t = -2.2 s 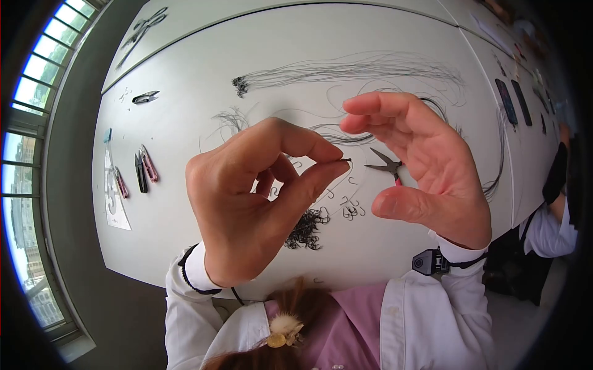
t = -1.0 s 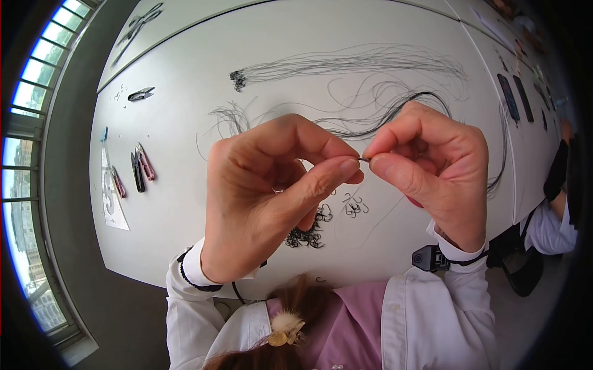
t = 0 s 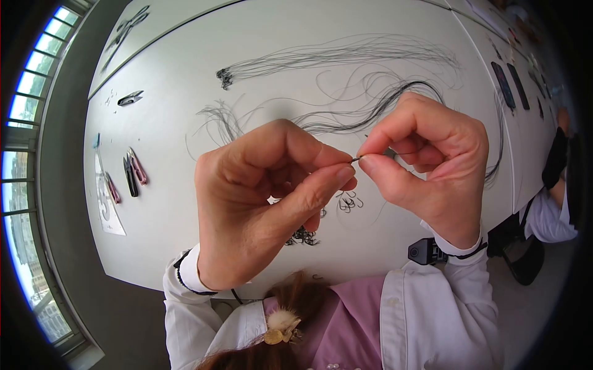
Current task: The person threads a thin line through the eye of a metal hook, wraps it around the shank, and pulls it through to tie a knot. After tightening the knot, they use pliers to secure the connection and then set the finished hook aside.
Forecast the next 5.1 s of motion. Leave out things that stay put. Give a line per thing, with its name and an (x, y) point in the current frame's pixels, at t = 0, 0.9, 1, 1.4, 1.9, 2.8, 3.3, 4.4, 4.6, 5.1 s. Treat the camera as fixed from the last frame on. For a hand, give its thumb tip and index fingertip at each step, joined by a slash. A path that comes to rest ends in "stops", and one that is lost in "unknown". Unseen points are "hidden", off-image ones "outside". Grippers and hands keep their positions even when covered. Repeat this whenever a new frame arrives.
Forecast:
black fishing hook with tied line: (354, 160) (352, 158) (353, 160) (357, 163) (363, 171) (362, 174) (355, 183) (352, 166) (352, 166) (346, 162)
left hand: (338, 170)/(329, 169) (330, 167)/(328, 165) (328, 167)/(328, 167) (317, 172)/(340, 164) (318, 183)/(352, 168) (331, 182)/(338, 173) (341, 188)/(333, 178) (331, 163)/(336, 172) (330, 170)/(333, 177) (326, 168)/(329, 174)
right hand: (370, 162)/(376, 161) (371, 166)/(374, 156) (371, 165)/(373, 157) (372, 172)/(376, 164) (377, 178)/(385, 173) (376, 181)/(381, 176) (370, 186)/(375, 179) (369, 172)/(375, 167) (370, 174)/(374, 167) (368, 167)/(369, 160)

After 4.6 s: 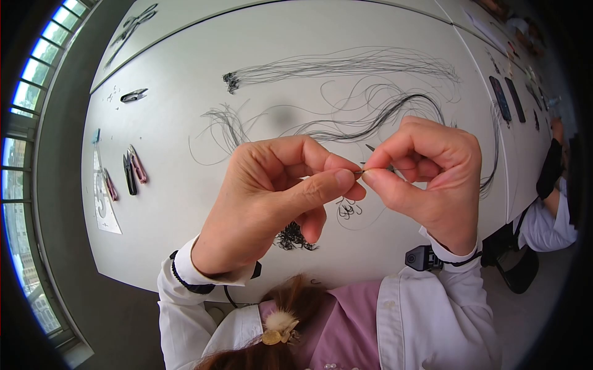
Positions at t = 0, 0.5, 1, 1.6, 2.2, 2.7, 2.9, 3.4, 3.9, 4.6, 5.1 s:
black fishing hook with tied line: (359, 172) (354, 168) (355, 171) (355, 173) (353, 168) (340, 181) (335, 190) (333, 196) (338, 198) (337, 199) (337, 207)
left hand: (340, 175)/(342, 181) (336, 172)/(339, 179) (342, 176)/(335, 184) (343, 181)/(338, 186) (337, 164)/(337, 178) (336, 180)/(322, 187) (322, 190)/(320, 196) (316, 198)/(317, 206) (324, 208)/(320, 213) (324, 208)/(323, 207) (337, 213)/(322, 213)
right hand: (375, 180)/(380, 173) (373, 173)/(375, 167) (377, 175)/(374, 167) (375, 175)/(373, 171) (372, 173)/(370, 165) (364, 175)/(361, 183) (359, 184)/(360, 192) (354, 192)/(355, 191) (361, 196)/(358, 195) (360, 197)/(358, 196) (357, 204)/(360, 208)

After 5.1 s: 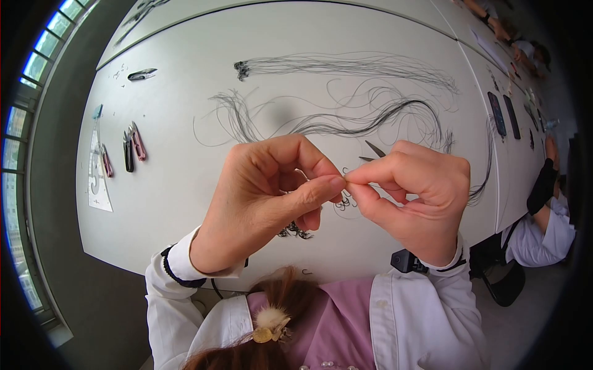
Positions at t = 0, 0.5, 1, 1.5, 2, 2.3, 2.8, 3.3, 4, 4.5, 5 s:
black fishing hook with tied line: (344, 180) (281, 129) (246, 67) (245, 67) hidden hidden hidden hidden hidden hidden hidden
bundle of dark fishing lines: (479, 191) (479, 191) (479, 191) (479, 191) (475, 197) (493, 188) (455, 201) (329, 107) (291, 135) (289, 138) (257, 137)
left hand: (344, 184)/(329, 186) (276, 120)/(268, 136) (241, 65)/(240, 71) (239, 63)/(239, 64) (249, 65)/(242, 67) (336, 128)/(343, 106) (369, 144)/(348, 161) (203, 117)/(193, 128) (201, 135)/(199, 133) (209, 129)/(208, 128) (213, 120)/(216, 116)
right hand: (361, 182)/(366, 183) (408, 143)/(410, 141) (487, 89)/(486, 90) (463, 176)/(468, 161) (452, 192)/(456, 190) (481, 186)/(484, 185) (396, 147)/(399, 140) (437, 105)/(439, 118) (373, 142)/(374, 135) (268, 135)/(272, 133) (260, 127)/(263, 124)

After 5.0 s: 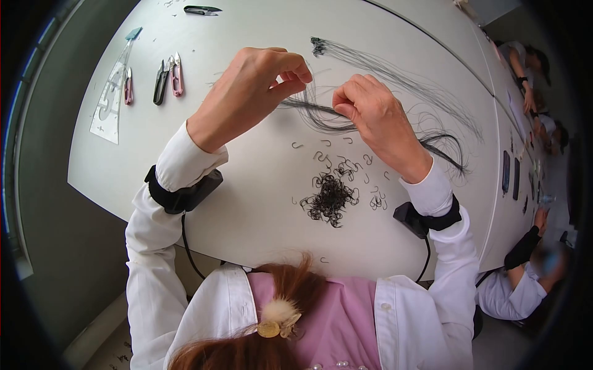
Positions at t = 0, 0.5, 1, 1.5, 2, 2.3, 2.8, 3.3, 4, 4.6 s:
single thin fishing line: hidden hidden hidden hidden hidden hidden (326, 87) (321, 83) (381, 70) (455, 42)
left hand: (300, 82)/(303, 79) (297, 78)/(297, 79) (294, 81)/(293, 80) (292, 79)/(290, 77) (312, 98)/(316, 91) (316, 106)/(313, 99) (302, 88)/(301, 85) (304, 54)/(297, 51) (363, 48)/(358, 51) outside
right hand: (339, 108)/(344, 106) (323, 116)/(329, 115) (321, 122)/(329, 120) (319, 112)/(326, 113) (333, 94)/(340, 94) (340, 90)/(345, 91) (345, 92)/(354, 95) (329, 102)/(332, 104) (394, 82)/(357, 41) (537, 153)/(525, 156)

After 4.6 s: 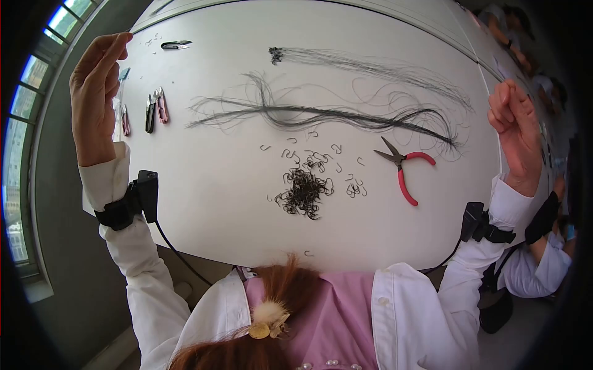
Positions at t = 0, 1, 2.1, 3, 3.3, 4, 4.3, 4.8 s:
single thin fishing line: (334, 3) (378, 188) (395, 179) (397, 172) stops
black metal fishing hook: hidden hidden hidden (307, 186) (311, 184) (326, 179) (325, 185) (327, 190)
left hand: (122, 42)/(125, 37) (312, 200)/(320, 192) (296, 205)/(313, 194) (299, 187)/(298, 182) (307, 183)/(302, 182) (323, 173)/(316, 179) (320, 183)/(312, 185) (301, 188)/(304, 184)
right hand: (513, 91)/(500, 99) (331, 202)/(336, 203) (357, 181)/(361, 182) (342, 177)/(345, 177) (336, 179)/(338, 180) (336, 182)/(336, 180) (333, 184)/(333, 188) (333, 189)/(335, 192)

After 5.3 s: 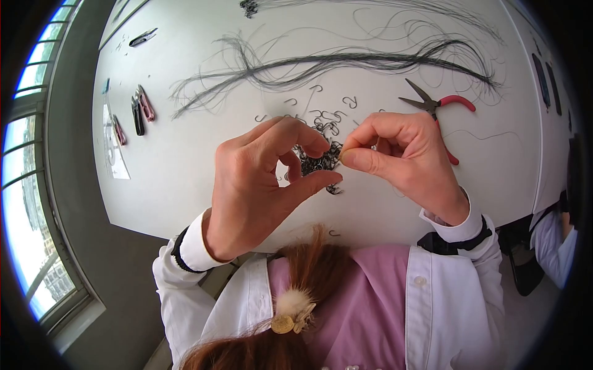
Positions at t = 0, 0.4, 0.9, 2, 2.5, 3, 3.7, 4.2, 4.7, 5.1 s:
single thin fishing line: (435, 132) (439, 136) (459, 134) (429, 138) (410, 143) (430, 134) (415, 139) (417, 140) (445, 131) (452, 115)
black metal fishing hook: (340, 157) (348, 142) (360, 83) (382, 107) (385, 124) (391, 110) (376, 111) (374, 109) (395, 136) (313, 112)
thin white tube: (309, 102) (309, 102) (360, 73) (416, 80) (430, 99) (442, 118) hidden hidden hidden hidden
left hand: (330, 174)/(316, 159) (337, 154)/(329, 152) (357, 75)/(361, 81) (374, 106)/(369, 112) (382, 137)/(377, 137) (367, 108)/(363, 92) (364, 116)/(353, 123) (370, 120)/(357, 128) (384, 141)/(363, 148) (306, 115)/(297, 124)
right hand: (348, 157)/(351, 160) (354, 144)/(353, 147) (366, 114)/(358, 108) (420, 61)/(398, 28) (392, 134)/(393, 113) (410, 108)/(415, 96) (388, 119)/(395, 104) (390, 111)/(398, 70) (395, 103)/(340, 97) (551, 112)/(542, 85)

